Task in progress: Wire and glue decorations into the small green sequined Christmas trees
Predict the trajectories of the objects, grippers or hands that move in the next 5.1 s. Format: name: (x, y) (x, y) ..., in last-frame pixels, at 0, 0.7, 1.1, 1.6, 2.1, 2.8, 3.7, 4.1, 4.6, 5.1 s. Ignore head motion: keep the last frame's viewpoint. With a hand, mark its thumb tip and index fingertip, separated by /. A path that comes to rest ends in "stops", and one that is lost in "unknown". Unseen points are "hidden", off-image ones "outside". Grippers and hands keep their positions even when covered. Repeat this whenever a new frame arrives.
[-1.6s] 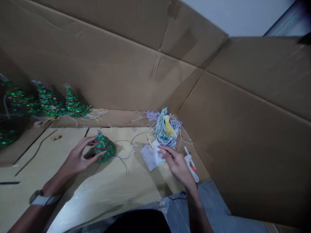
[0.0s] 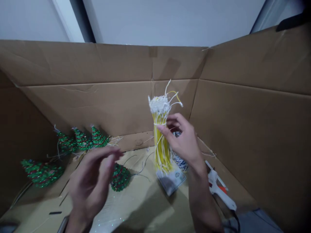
bundle of yellow wires with white tips: (161, 135) (148, 138) (142, 139) (143, 137) (142, 138) (144, 135) (142, 136) (140, 135) (139, 132) (141, 132)
left hand: (116, 163)/(118, 146) (148, 133)/(148, 128) (146, 133)/(134, 133) (147, 137)/(142, 127) (147, 137)/(139, 130) (148, 138)/(141, 130) (146, 136)/(140, 130) (145, 135)/(137, 129) stops
right hand: (159, 125)/(164, 122) (148, 138)/(147, 130) (141, 145)/(141, 133) (144, 143)/(143, 126) (153, 134)/(150, 127) (150, 126)/(151, 126) (150, 129)/(149, 130) (152, 131)/(151, 128) (147, 128)/(144, 127) (146, 127)/(147, 128)

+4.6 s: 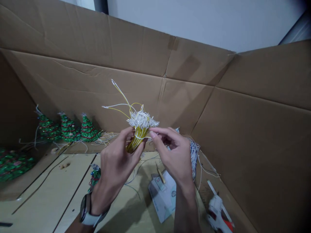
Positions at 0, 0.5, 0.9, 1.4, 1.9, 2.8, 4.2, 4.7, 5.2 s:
right hand: (153, 133)/(149, 130) (152, 132)/(153, 133) (149, 140)/(152, 139) (149, 136)/(147, 122) (148, 135)/(151, 129) (150, 137)/(146, 118) (151, 135)/(144, 122) (148, 140)/(147, 135) (144, 137)/(147, 130)

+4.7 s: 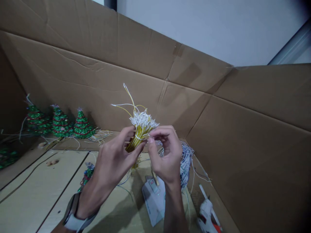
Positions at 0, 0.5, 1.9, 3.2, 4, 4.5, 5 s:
right hand: (150, 141)/(150, 136) (147, 138)/(150, 131) (148, 137)/(155, 139) (148, 133)/(154, 138) (153, 134)/(150, 126) (153, 138)/(154, 133) (151, 134)/(157, 137)

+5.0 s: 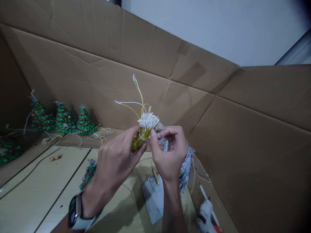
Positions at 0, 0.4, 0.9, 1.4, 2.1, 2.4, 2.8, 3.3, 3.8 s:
right hand: (154, 133)/(159, 136) (156, 133)/(157, 129) (155, 136)/(155, 131) (160, 137)/(155, 139) (152, 137)/(151, 128) (153, 139)/(153, 135) (152, 137)/(151, 131) (153, 137)/(154, 120) (153, 137)/(155, 122)

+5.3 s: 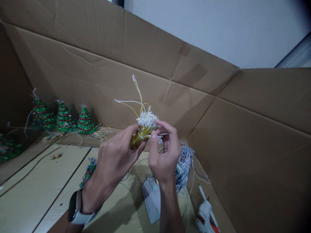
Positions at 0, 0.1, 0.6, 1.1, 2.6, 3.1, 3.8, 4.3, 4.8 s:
right hand: (154, 135)/(156, 122) (154, 136)/(156, 123) (153, 136)/(156, 129) (151, 137)/(159, 133) (156, 137)/(158, 131) (143, 141)/(141, 137) (141, 139)/(140, 133) (141, 141)/(142, 129) (142, 142)/(141, 128)

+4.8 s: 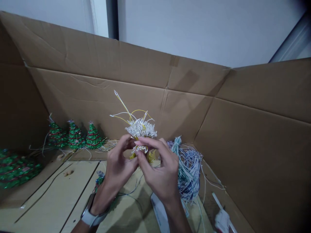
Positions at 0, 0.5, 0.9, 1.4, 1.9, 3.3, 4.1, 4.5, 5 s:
left hand: (141, 150)/(139, 140) (138, 151)/(138, 142) (140, 151)/(139, 141) (141, 151)/(139, 140) (143, 151)/(139, 141) (136, 148)/(134, 138) (136, 147)/(134, 137) stops
right hand: (141, 151)/(138, 139) (141, 153)/(136, 143) (142, 152)/(137, 141) (142, 152)/(137, 142) (141, 154)/(137, 143) (136, 151)/(147, 137) (138, 150)/(142, 134) (139, 151)/(143, 135) (139, 152)/(144, 138)

